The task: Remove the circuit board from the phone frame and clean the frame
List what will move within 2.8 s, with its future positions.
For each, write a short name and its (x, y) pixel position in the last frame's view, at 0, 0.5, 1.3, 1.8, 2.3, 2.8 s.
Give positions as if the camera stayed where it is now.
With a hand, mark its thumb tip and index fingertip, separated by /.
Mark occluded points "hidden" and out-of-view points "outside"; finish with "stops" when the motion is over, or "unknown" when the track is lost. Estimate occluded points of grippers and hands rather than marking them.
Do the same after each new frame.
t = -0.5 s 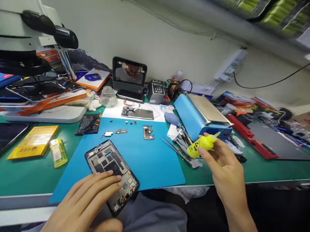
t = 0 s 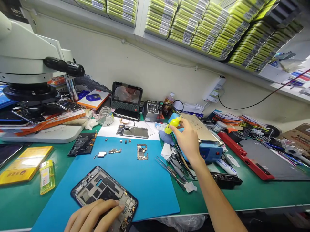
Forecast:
long metal tweezers: (170, 172) (170, 172) (169, 169) (189, 215) outside outside
right hand: (171, 125)/(176, 121) (168, 127)/(175, 124) (164, 169)/(167, 164) (169, 209)/(170, 200) (162, 231)/(159, 229) outside

